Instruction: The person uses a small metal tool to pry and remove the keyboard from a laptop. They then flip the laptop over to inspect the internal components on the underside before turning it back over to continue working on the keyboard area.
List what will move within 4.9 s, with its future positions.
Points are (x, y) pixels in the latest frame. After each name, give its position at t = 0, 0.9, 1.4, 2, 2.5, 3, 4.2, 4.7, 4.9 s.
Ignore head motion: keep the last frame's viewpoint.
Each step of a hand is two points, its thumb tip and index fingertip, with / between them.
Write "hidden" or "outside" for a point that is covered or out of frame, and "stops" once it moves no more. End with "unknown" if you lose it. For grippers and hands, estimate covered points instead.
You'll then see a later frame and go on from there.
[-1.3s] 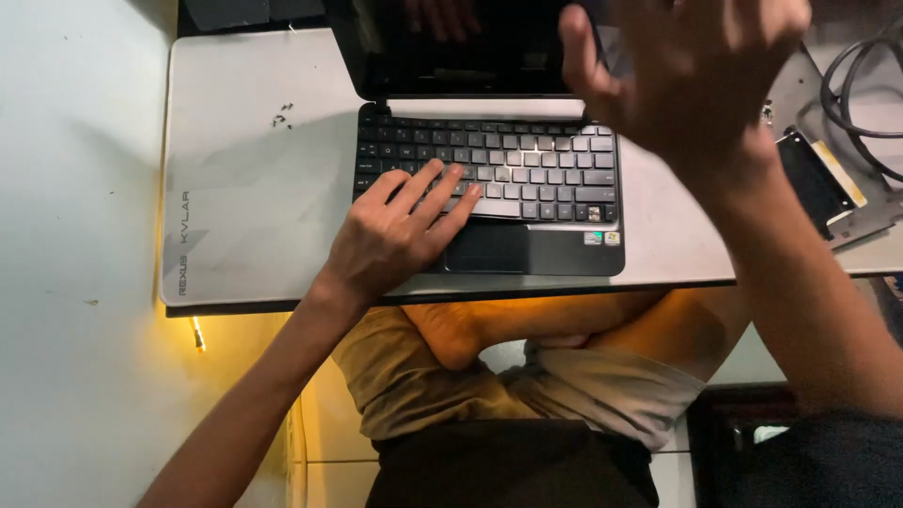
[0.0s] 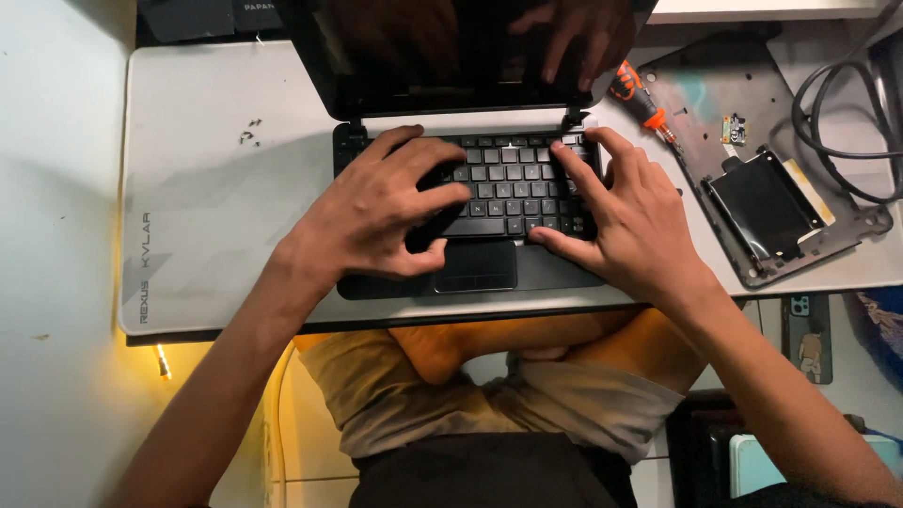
left hand: (446, 244)/(463, 193) (488, 187)/(448, 145) (476, 202)/(423, 150) (469, 176)/(423, 133) (465, 177)/(424, 132) (461, 163)/(421, 123) (450, 252)/(425, 149) (454, 248)/(432, 143) (455, 245)/(431, 149)
right hand: (535, 232)/(559, 144) (526, 237)/(550, 149) (528, 239)/(549, 149) (530, 239)/(550, 147) (529, 243)/(571, 123) (547, 237)/(564, 127) (539, 235)/(563, 143) stops

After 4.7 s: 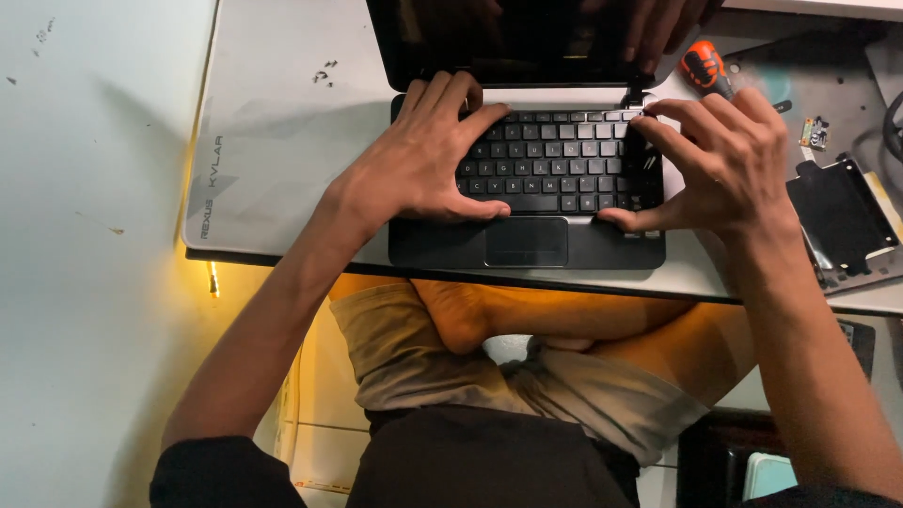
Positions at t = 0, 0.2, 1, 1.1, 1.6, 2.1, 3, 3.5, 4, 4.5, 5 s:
black laptop keyboard: (528, 162) (528, 161) (533, 152) (532, 153) (533, 155) (534, 158) (544, 151) stops
left hand: (506, 217)/(502, 108) (508, 215)/(501, 114) (511, 191)/(502, 119) (511, 193)/(504, 121) (515, 207)/(504, 125) (517, 207)/(507, 127) (525, 207)/(509, 127) stops
right hand: (590, 216)/(635, 121) (590, 214)/(639, 122) (608, 192)/(651, 141) (607, 193)/(654, 143) (654, 216)/(677, 149) (604, 235)/(615, 216) (645, 218)/(646, 202) (628, 213)/(624, 206) (642, 210)/(617, 199) stops

